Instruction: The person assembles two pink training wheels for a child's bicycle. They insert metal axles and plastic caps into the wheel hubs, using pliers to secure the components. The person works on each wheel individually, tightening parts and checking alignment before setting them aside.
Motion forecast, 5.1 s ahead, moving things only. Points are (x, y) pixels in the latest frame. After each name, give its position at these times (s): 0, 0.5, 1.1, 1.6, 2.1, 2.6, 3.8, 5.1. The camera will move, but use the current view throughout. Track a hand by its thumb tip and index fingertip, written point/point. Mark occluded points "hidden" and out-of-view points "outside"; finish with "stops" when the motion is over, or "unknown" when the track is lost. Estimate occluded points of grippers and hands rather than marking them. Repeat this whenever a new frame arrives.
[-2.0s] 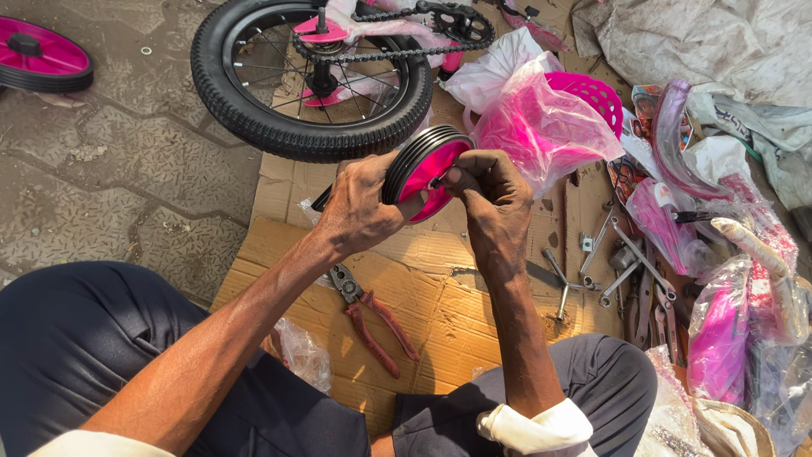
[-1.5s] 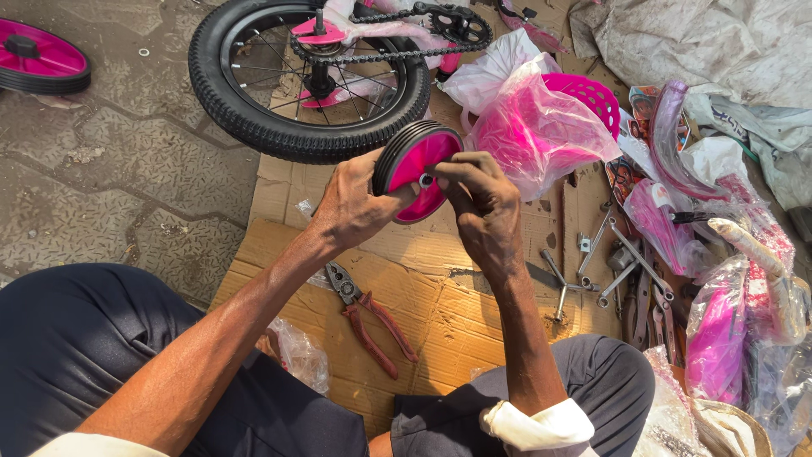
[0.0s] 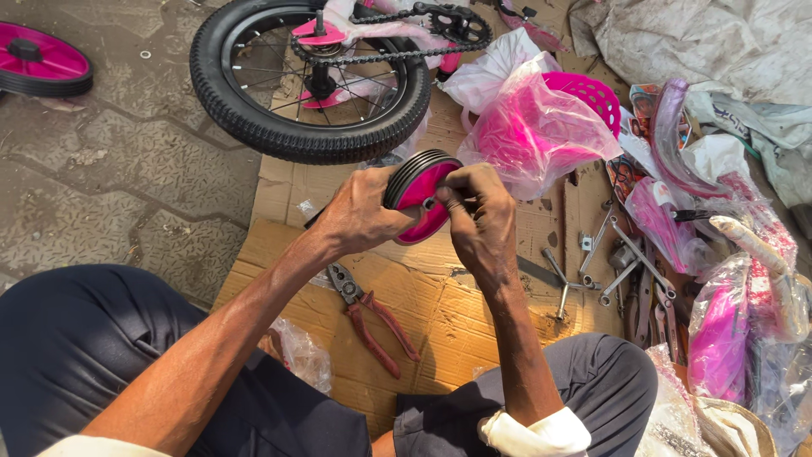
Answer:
pink training wheel with black bracket: (422, 197) (422, 192) (414, 189) (392, 153) (391, 168) (389, 175) (405, 184) (409, 181)
red-handled pliers: (364, 311) (364, 311) (364, 311) (364, 311) (370, 303) (437, 260) (455, 246) (449, 264)
left hand: (419, 212)/(413, 200) (419, 209)/(416, 193) (407, 199)/(404, 189) (393, 154)/(389, 154) (391, 176)/(392, 155) (377, 187)/(392, 154) (382, 196)/(394, 175) (399, 188)/(406, 168)
right hand: (445, 190)/(447, 185) (444, 191)/(441, 180) (431, 200)/(421, 181) (437, 215)/(438, 207) (387, 337)/(389, 315) (442, 282)/(422, 261) (459, 285)/(458, 235) (452, 279)/(432, 266)

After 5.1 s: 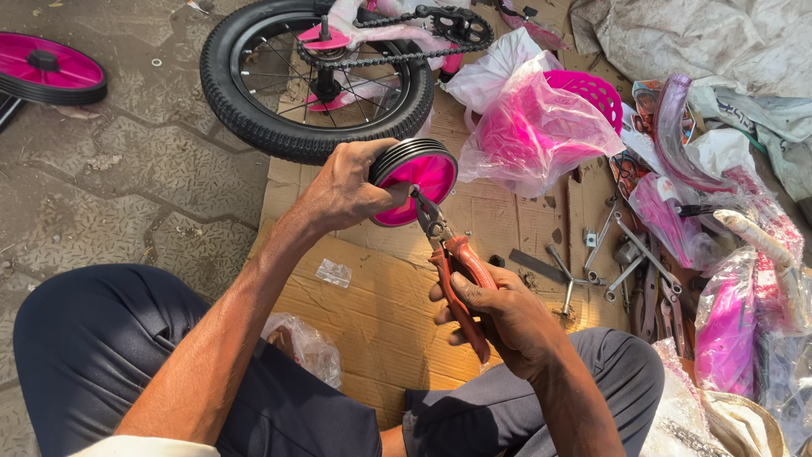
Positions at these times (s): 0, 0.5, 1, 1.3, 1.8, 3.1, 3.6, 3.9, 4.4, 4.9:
pink training wheel with black bracket: (414, 182) (419, 201) (397, 223) (402, 218) (378, 194) (384, 208) (382, 186) (388, 173) (389, 164) (395, 181)
red-handled pliers: (454, 260) (434, 280) (459, 294) (459, 293) (428, 293) (409, 296) (421, 285) (414, 285) (415, 282) (420, 278)
left hand: (405, 188)/(410, 169) (412, 212)/(419, 187) (408, 172)/(414, 204) (412, 195)/(420, 198) (381, 166)/(391, 167) (396, 178)/(402, 189) (378, 152)/(389, 156) (365, 144)/(386, 142) (373, 146)/(388, 118) (382, 161)/(412, 129)
right hand: (458, 276)/(438, 264) (456, 286)/(417, 280) (461, 336)/(471, 338) (457, 320)/(439, 303) (445, 321)/(417, 300) (450, 307)/(411, 281) (448, 303)/(389, 283) (427, 316)/(409, 298) (455, 312)/(411, 278) (464, 285)/(401, 278)

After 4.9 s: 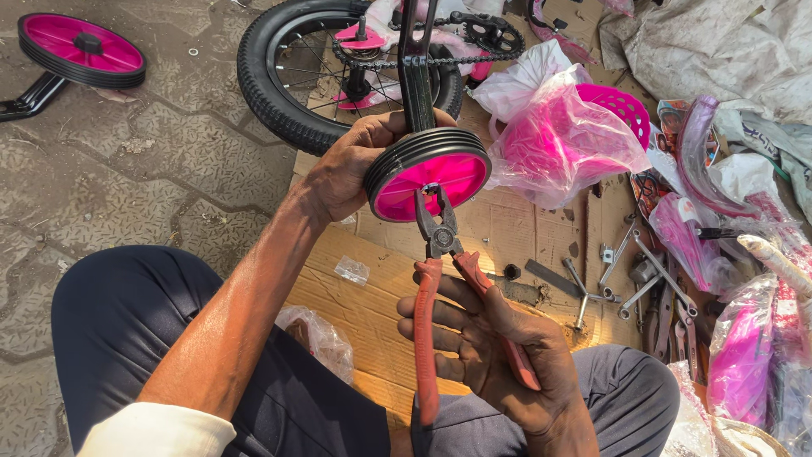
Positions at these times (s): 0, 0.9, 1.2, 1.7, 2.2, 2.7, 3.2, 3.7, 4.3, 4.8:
pink training wheel with black bracket: (428, 175) (425, 177) (402, 138) (377, 114) (391, 138) stops
red-handled pliers: (449, 273) (450, 271) (440, 272) (409, 295) stops
small black plastic hub cap: (513, 272) (513, 272) (513, 272) (491, 242) (465, 208) (414, 154) (413, 158) (407, 162) stops
left hand: (418, 155)/(448, 124) (424, 148)/(448, 139) (389, 102)/(401, 92) (303, 38)/(392, 53) (361, 92)/(383, 105) (360, 104)/(390, 105) (352, 104)/(387, 111) (345, 101)/(392, 102) (352, 104)/(396, 106) (354, 105)/(393, 108)
right hand: (493, 283)/(427, 272) (468, 296)/(429, 274) (425, 298)/(439, 270) (501, 280)/(515, 251) (457, 222)/(468, 207) (407, 186)/(427, 137) (414, 180)/(423, 134) (411, 181)/(425, 155) (422, 174)/(424, 148) (417, 175)/(422, 146)

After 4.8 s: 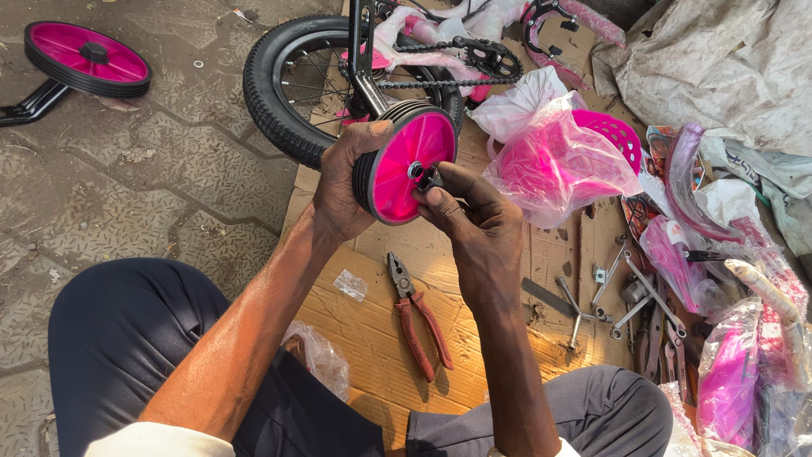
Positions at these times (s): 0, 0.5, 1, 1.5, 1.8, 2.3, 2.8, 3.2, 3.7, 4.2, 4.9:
pink training wheel with black bracket: (407, 164) (409, 164) (417, 170) (421, 177) (428, 183) (427, 201) (447, 183) (454, 183) (461, 172) (473, 172) (481, 186)
small black plastic hub cap: (430, 179) (429, 178) (429, 182) (431, 188) (435, 198) (427, 216) (447, 195) (456, 197) (466, 186) (477, 188) (480, 205)
left hand: (376, 127)/(411, 130) (389, 129)/(421, 140) (411, 140)/(416, 129) (413, 128)/(431, 137) (425, 148)/(455, 125) (436, 172)/(466, 151) (456, 220)/(412, 101) (455, 214)/(444, 154) (464, 209)/(459, 117) (476, 208)/(465, 142) (478, 216)/(468, 160)
right hand: (434, 195)/(437, 167) (434, 191)/(437, 166) (436, 190)/(437, 170) (432, 193)/(437, 182) (430, 213)/(486, 160) (424, 232)/(452, 176) (451, 208)/(467, 166) (462, 198)/(472, 161) (478, 182)/(468, 159) (499, 189)/(477, 173) (501, 200)/(486, 175)

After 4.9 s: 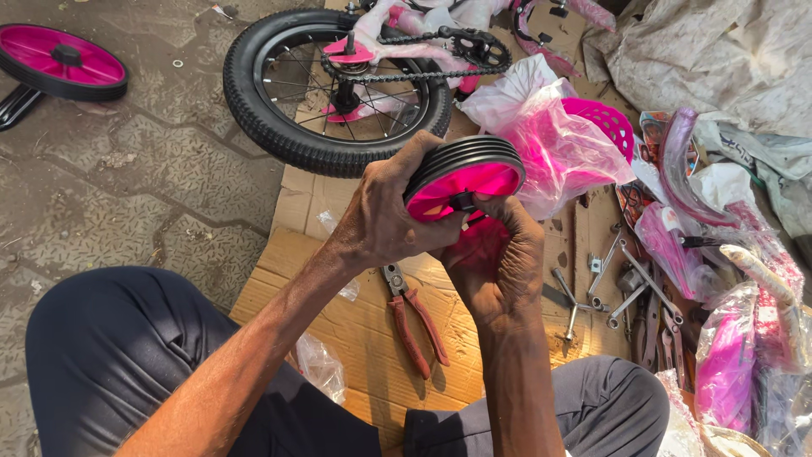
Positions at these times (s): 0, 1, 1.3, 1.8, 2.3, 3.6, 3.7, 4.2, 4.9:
pink training wheel with black bracket: (464, 182) (453, 175) (445, 199) (438, 191) (442, 192) (445, 193) (446, 196) (449, 190) (435, 184)
small black plastic hub cap: (463, 202) (460, 185) (474, 195) (465, 198) (464, 197) (457, 202) (455, 205) (450, 210) (444, 191)
left hand: (463, 212)/(450, 156) (462, 193)/(439, 144) (453, 176)/(442, 187) (435, 155)/(425, 173) (443, 159)/(429, 174) (457, 224)/(447, 185) (452, 224)/(449, 180) (459, 233)/(454, 177) (439, 200)/(426, 163)
right hand: (485, 195)/(470, 170) (463, 216)/(485, 184) (462, 214)/(475, 185) (459, 216)/(470, 187) (457, 214)/(471, 187) (454, 212)/(460, 195) (456, 215)/(463, 199) (468, 226)/(465, 208) (464, 204)/(464, 189)

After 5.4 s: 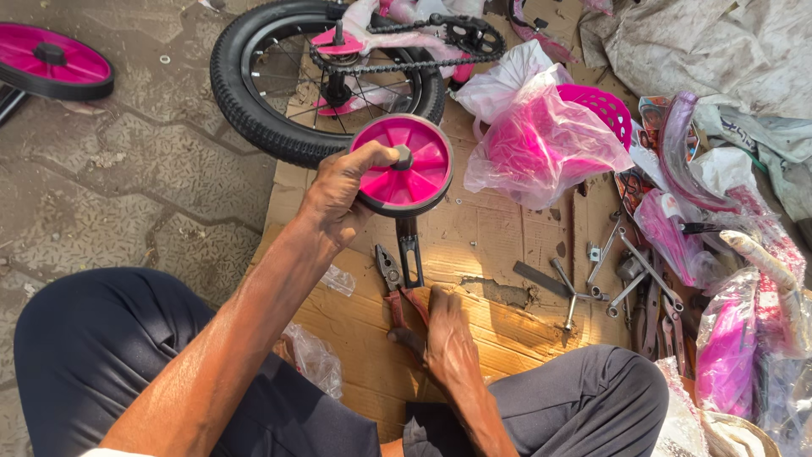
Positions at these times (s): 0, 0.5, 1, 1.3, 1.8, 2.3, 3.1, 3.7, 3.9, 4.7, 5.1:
pink training wheel with black bracket: (400, 165) (421, 186) (427, 198) (420, 199) (430, 195) (434, 186) (427, 189) (136, 76) outside hidden hidden
red-handled pliers: (401, 300) (520, 274) (478, 244) (462, 240) (465, 238) (540, 264) (451, 233) (427, 296) (414, 298) (375, 305) (393, 315)
small black plastic hub cap: (401, 157) (427, 184) (435, 196) (428, 195) (437, 194) (441, 184) hidden hidden hidden hidden hidden
left hand: (391, 157)/(395, 148) (420, 184)/(414, 166) (430, 194)/(424, 166) (427, 191)/(428, 168) (432, 195)/(428, 174) (413, 151)/(428, 170) (408, 148)/(422, 165) (73, 31)/(53, 30) outside (11, 52)/(51, 44) unknown
right hand: (392, 333)/(431, 297) (487, 318)/(520, 276) (480, 295)/(501, 229) (471, 295)/(485, 236) (473, 296)/(488, 218) (508, 263)/(533, 238) (460, 284)/(479, 220) (413, 329)/(441, 286) (403, 329)/(431, 283) (382, 346)/(394, 293) (541, 203)/(601, 175)

